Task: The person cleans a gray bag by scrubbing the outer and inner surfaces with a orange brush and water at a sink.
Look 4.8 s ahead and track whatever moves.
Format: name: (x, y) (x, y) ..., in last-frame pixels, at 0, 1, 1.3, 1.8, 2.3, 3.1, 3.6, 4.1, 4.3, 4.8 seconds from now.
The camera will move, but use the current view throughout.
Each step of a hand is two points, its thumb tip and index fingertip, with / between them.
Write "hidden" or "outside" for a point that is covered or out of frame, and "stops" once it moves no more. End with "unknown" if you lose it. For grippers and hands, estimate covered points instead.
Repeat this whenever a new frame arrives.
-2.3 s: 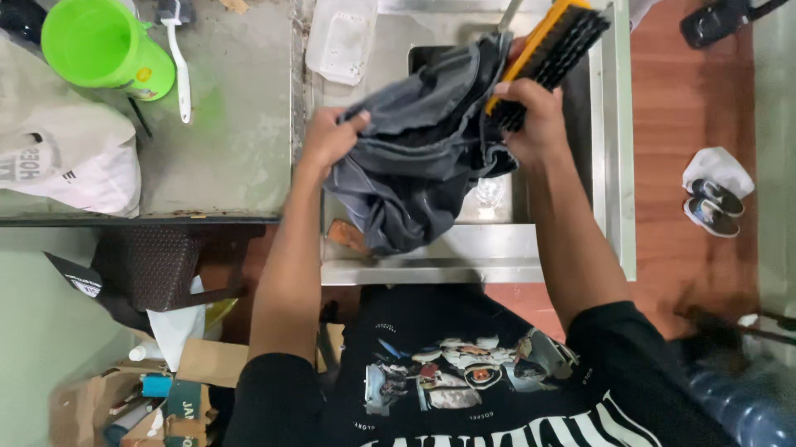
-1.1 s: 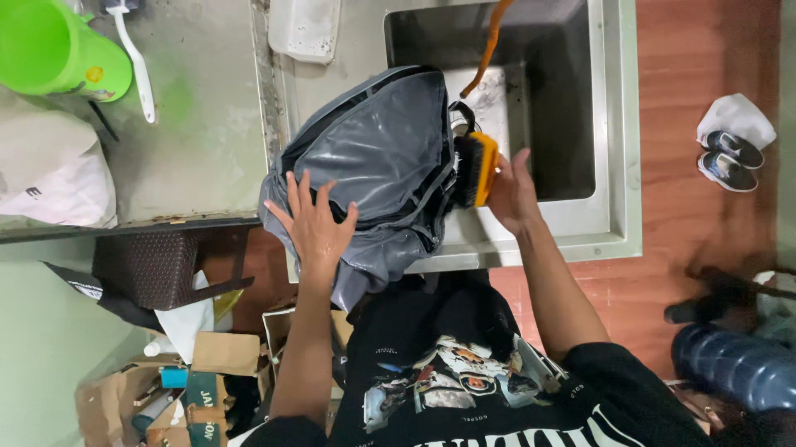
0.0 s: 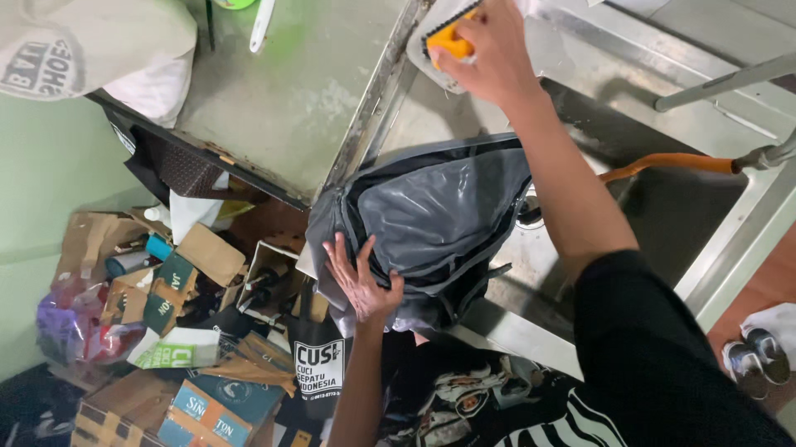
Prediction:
gray bag: (423, 230) (412, 235) (407, 228) (415, 230) (418, 227) (421, 229) (420, 228) (415, 230) stops
orange scrub brush: (453, 37) (432, 181) (441, 172) (397, 172) (392, 205) (472, 255) (413, 271) (444, 223) (396, 255) (445, 224)
left hand: (394, 273)/(373, 239) (380, 277)/(341, 234) (385, 273)/(350, 235) (384, 268)/(353, 232) (389, 260)/(362, 221) (390, 269)/(360, 214) (389, 287)/(358, 215) (386, 279)/(364, 212) (380, 291)/(366, 217) (384, 287)/(362, 214)
right hand: (433, 48)/(460, 42) (394, 194)/(413, 185) (407, 171)/(426, 168) (356, 178)/(376, 167) (359, 221)/(374, 211) (451, 250)/(461, 251) (378, 282)/(399, 281) (409, 233)/(429, 228) (378, 293)/(389, 276) (412, 233)/(436, 226)

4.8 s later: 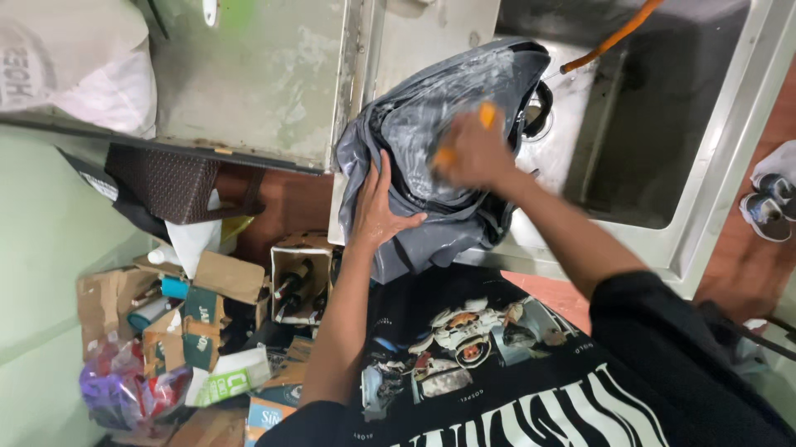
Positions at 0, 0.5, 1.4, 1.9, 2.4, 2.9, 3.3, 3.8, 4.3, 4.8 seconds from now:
gray bag: (438, 155) (435, 151) (440, 150) (444, 157) (485, 164) (405, 128) (389, 130) (384, 115) (389, 111) (384, 106)
orange scrub brush: (465, 137) (461, 196) (504, 166) (528, 179) (568, 179) (559, 172) (470, 134) (513, 141) (535, 110) (544, 90)
left hand: (427, 218)/(381, 152) (418, 216)/(376, 151) (423, 214)/(376, 148) (420, 172)/(391, 132) (498, 152)/(496, 74) (267, 109)/outside (265, 83)/(251, 61) (401, 175)/(390, 83) (400, 170)/(387, 77) (403, 131)/(381, 74)
right hand: (435, 158)/(456, 143) (442, 206)/(455, 196) (481, 170)/(498, 174) (507, 183)/(526, 179) (551, 182)/(561, 194) (546, 173)/(551, 186) (462, 123)/(472, 136) (488, 136)/(496, 137) (507, 103)/(518, 104) (519, 77)/(531, 88)

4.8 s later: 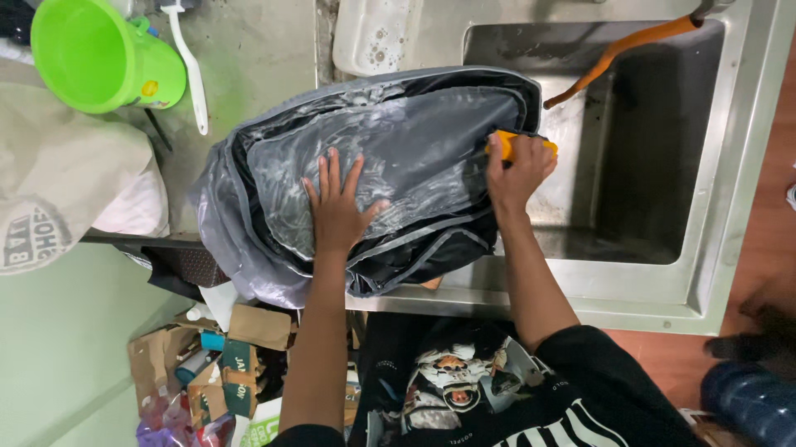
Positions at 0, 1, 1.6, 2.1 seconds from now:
orange scrub brush: (520, 148) (441, 156) (379, 149) (415, 145)
left hand: (388, 203)/(360, 156) (392, 225)/(347, 153) (384, 224)/(346, 159) (391, 221)/(344, 156)
right hand: (493, 139)/(507, 146) (410, 175)/(421, 165) (348, 171)/(360, 162) (381, 164)/(398, 153)

